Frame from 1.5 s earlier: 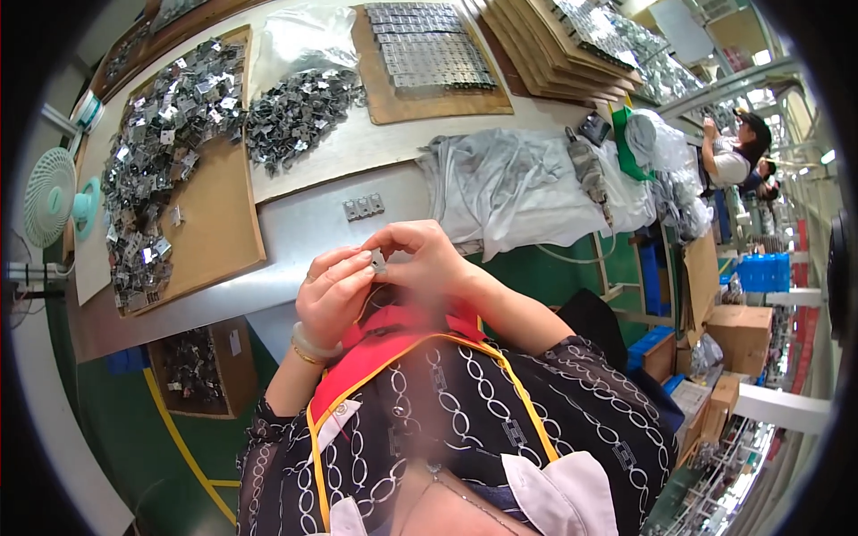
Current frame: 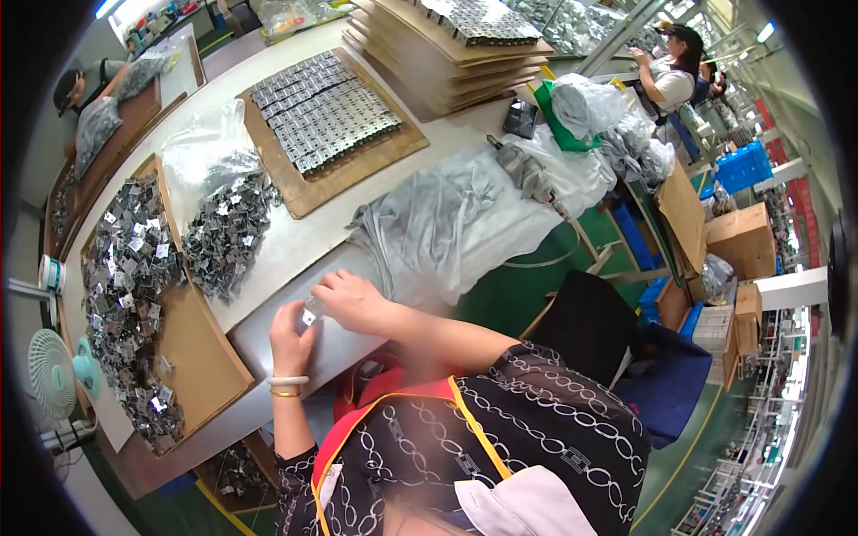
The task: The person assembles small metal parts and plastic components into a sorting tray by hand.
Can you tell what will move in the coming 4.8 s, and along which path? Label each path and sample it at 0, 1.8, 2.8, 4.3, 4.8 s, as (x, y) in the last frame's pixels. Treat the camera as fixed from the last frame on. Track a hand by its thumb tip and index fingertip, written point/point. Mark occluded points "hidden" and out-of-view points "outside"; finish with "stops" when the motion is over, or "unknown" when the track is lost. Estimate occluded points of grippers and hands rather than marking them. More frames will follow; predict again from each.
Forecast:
left hand: (312, 323)/(301, 304) (294, 317)/(280, 298) (344, 276)/(330, 267) (267, 287)/(266, 276) (276, 287)/(272, 277)
right hand: (328, 311)/(322, 297) (311, 191)/(287, 193) (368, 220)/(324, 223) (289, 259)/(278, 246) (285, 244)/(281, 233)

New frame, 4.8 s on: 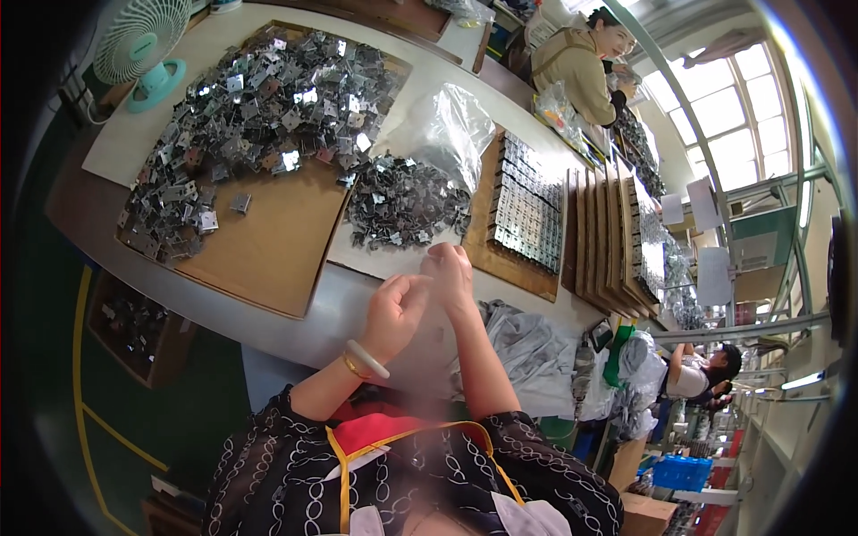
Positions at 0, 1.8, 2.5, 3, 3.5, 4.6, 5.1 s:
square metal plate with hole: (240, 204) (240, 204) (240, 204) (257, 207) (271, 210) (279, 205) (302, 226)
left hand: (421, 290)/(426, 281) (438, 336)/(441, 323) (410, 332)/(416, 318) (248, 197)/(244, 176) (261, 216)/(264, 188) (272, 207)/(274, 189) (287, 205)/(290, 208)
right hand: (431, 260)/(434, 249) (457, 335)/(469, 307) (443, 340)/(448, 325) (444, 350)/(456, 334) (445, 365)/(459, 349) (442, 365)/(455, 349) (437, 365)/(451, 349)

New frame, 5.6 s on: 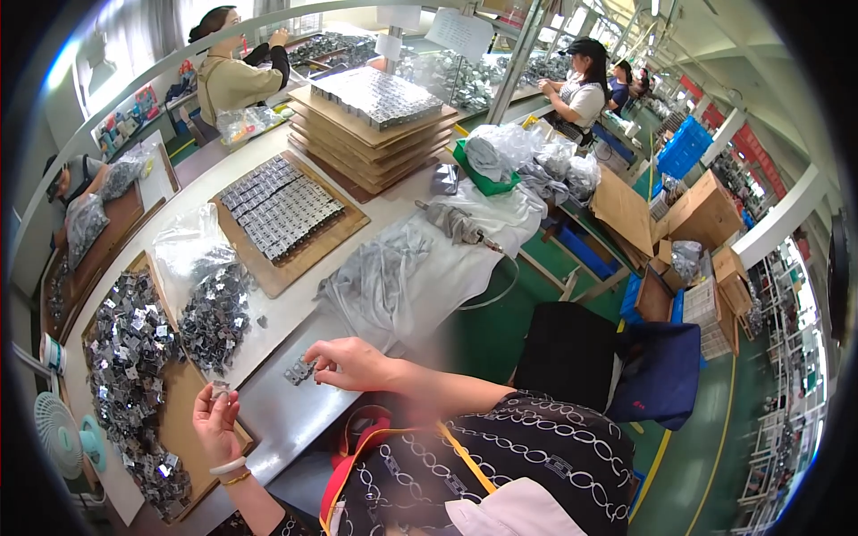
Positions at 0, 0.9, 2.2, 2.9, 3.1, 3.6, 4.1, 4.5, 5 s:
square metal plate with hole: (220, 391) (260, 359) (282, 372) (296, 361) (297, 360) (300, 359) (308, 343) (320, 359) (331, 398)
small dark insert: hidden (296, 318) (315, 320) (310, 343) (310, 345) (311, 348) hidden hidden hidden
left hand: (220, 395)/(212, 382) (282, 354)/(265, 339) (299, 370)/(284, 357) (313, 358)/(297, 348) (313, 357)/(298, 348) (317, 357)/(305, 349) (312, 357)/(302, 350) (318, 374)/(311, 369) (331, 404)/(326, 405)
right hand: (321, 377)/(312, 359) (297, 311)/(302, 293) (319, 324)/(324, 314) (315, 344)/(327, 329) (316, 344)/(327, 331) (317, 346)/(325, 337) (312, 347)/(319, 345) (320, 361)/(316, 341) (332, 403)/(320, 387)

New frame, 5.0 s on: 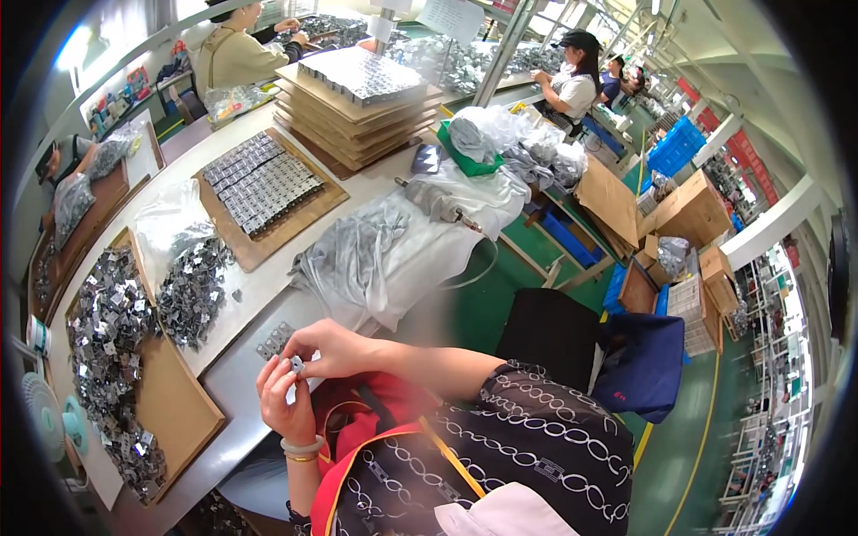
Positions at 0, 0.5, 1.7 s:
square metal plate with hole: (296, 363) (332, 409) (406, 299)
left hand: (300, 373)/(293, 372) (333, 423)/(326, 420) (243, 339)/(232, 335)
right hand: (300, 371)/(289, 355) (333, 414)/(322, 401) (411, 301)/(411, 296)

